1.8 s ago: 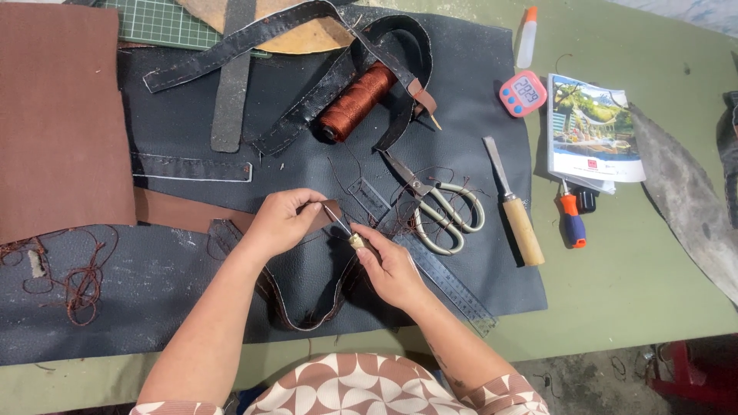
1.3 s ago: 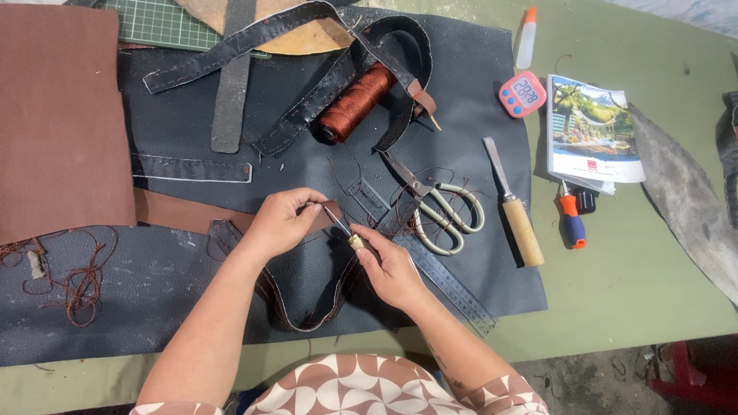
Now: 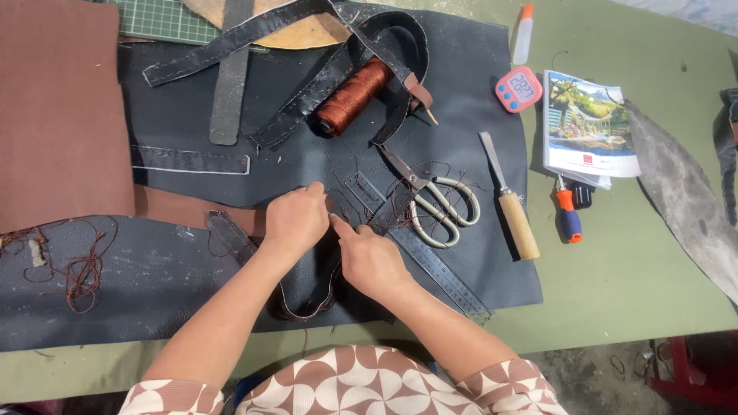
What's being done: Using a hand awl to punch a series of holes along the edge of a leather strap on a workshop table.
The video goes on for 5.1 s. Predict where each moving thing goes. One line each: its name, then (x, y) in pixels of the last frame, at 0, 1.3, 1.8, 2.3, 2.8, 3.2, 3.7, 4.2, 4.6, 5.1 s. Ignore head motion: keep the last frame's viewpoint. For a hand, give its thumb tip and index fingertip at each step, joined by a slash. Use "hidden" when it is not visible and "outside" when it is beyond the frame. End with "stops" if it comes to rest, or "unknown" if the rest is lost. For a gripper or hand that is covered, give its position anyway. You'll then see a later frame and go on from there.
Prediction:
wooden-handled awl: (343, 234) (338, 210) (334, 214) (330, 213) (332, 213) (331, 217) (335, 221) stops
brown leather strap: (228, 217) (218, 200) (224, 203) (223, 204) (220, 208) (231, 210) stops
left hand: (321, 196)/(315, 208) (305, 179)/(301, 175) (302, 180)/(306, 170) (304, 175)/(311, 170) (309, 175)/(303, 185) (313, 178)/(307, 185) (318, 181)/(311, 186) stops
right hand: (345, 243)/(334, 217) (343, 218)/(333, 196) (336, 223)/(327, 201) (332, 219)/(323, 197) (332, 218)/(323, 198) (330, 222)/(323, 200) (335, 224)/(327, 201) (338, 220)/(329, 199) stops

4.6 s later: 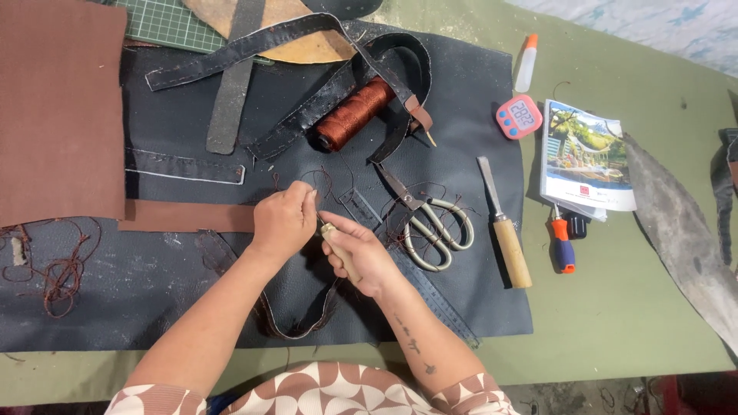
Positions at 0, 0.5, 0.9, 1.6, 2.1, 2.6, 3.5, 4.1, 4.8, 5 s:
left hand: (312, 193)/(307, 198) (312, 194)/(306, 200) (312, 194)/(309, 201) (316, 195)/(314, 203) (310, 192)/(305, 180) (304, 190)/(310, 192) (305, 197)/(306, 188) (305, 192)/(303, 191) (304, 194)/(306, 198) (305, 189)/(302, 181)

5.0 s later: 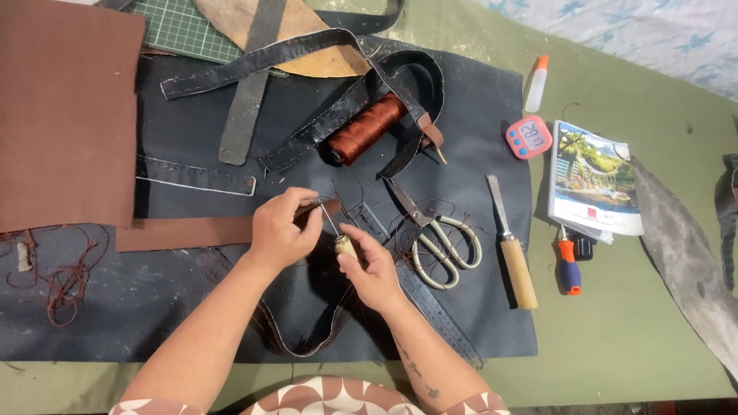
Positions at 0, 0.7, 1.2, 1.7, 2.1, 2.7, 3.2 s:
wooden-handled awl: (344, 243) (339, 247) (333, 251) (333, 250) (335, 251) (340, 245) (363, 240)
brown leather strap: (226, 231) (225, 235) (223, 248) (226, 251) (227, 247) (232, 246) (244, 252)
left hand: (318, 206)/(316, 198) (325, 205)/(320, 197) (315, 212)/(315, 214) (319, 215)/(318, 217) (321, 215)/(321, 219) (330, 215)/(328, 208) (340, 234)/(342, 234)
right hand: (342, 256)/(343, 228) (337, 256)/(336, 228) (331, 258)/(329, 232) (335, 252)/(325, 229) (336, 253)/(327, 230) (342, 250)/(336, 222) (356, 244)/(357, 222)

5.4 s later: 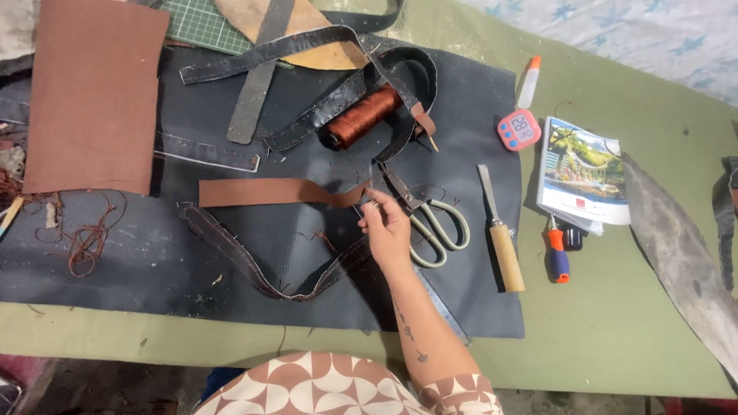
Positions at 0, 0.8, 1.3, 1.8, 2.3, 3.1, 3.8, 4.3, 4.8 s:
wooden-handled awl: (375, 204) (355, 213) (358, 214) (348, 214) (356, 213) (364, 243) stops
brown leather strap: (288, 190) (279, 224) (265, 251) (252, 249) (247, 252) (248, 250) (246, 251) (247, 251) (240, 249)
right hand: (373, 205)/(370, 192) (349, 213)/(348, 199) (354, 214)/(347, 201) (349, 219)/(346, 200) (357, 217)/(355, 201) (350, 225)/(350, 206) (352, 225)/(349, 212) (357, 222)/(352, 206) (360, 226)/(355, 209)

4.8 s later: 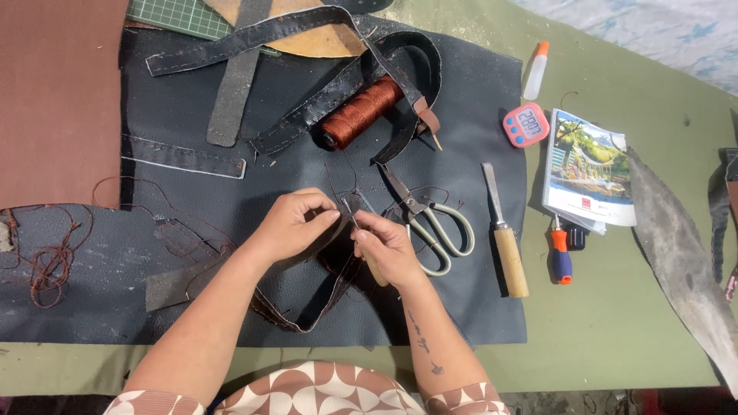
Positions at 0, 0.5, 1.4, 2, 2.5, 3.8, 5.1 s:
brown leather strap: (228, 267) (241, 264) (252, 266) (258, 256) (249, 259) (251, 254) (236, 265)
left hand: (333, 212)/(339, 216) (336, 218)/(336, 218) (339, 211)/(337, 196) (344, 220)/(347, 188) (344, 206)/(344, 202) (337, 195)/(341, 204) (328, 188)/(335, 193)
right hand: (359, 234)/(353, 215) (352, 231)/(349, 211) (357, 222)/(353, 207) (359, 218)/(353, 205) (354, 223)/(346, 210) (353, 237)/(343, 209) (351, 236)/(342, 226)

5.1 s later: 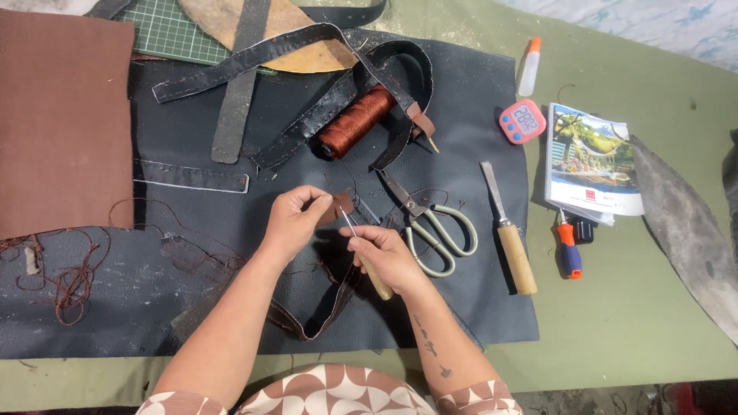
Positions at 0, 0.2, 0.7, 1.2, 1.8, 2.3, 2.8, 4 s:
wooden-handled awl: (367, 263) (366, 261) (369, 256) (363, 253) (491, 328) (660, 407) hidden (351, 238)
brown leather strap: (242, 274) (241, 276) (244, 274) (259, 263) (280, 213) (210, 250) (104, 214) (294, 236)
length of brown thread: (190, 244) (189, 246) (187, 249) (199, 245) (397, 251) (470, 272) hidden hidden
left hand: (327, 195)/(333, 200) (328, 197)/(334, 201) (332, 203)/(339, 204) (338, 215)/(339, 218) (291, 190)/(296, 199) (230, 147)/(232, 167) (43, 93)/(51, 114) (283, 234)/(265, 206)
right hand: (353, 241)/(343, 231) (353, 240)/(344, 231) (355, 236)/(346, 228) (353, 235)/(344, 232) (510, 308)/(491, 301) (711, 370)/(712, 396) (708, 302)/(715, 316) (321, 227)/(321, 220)

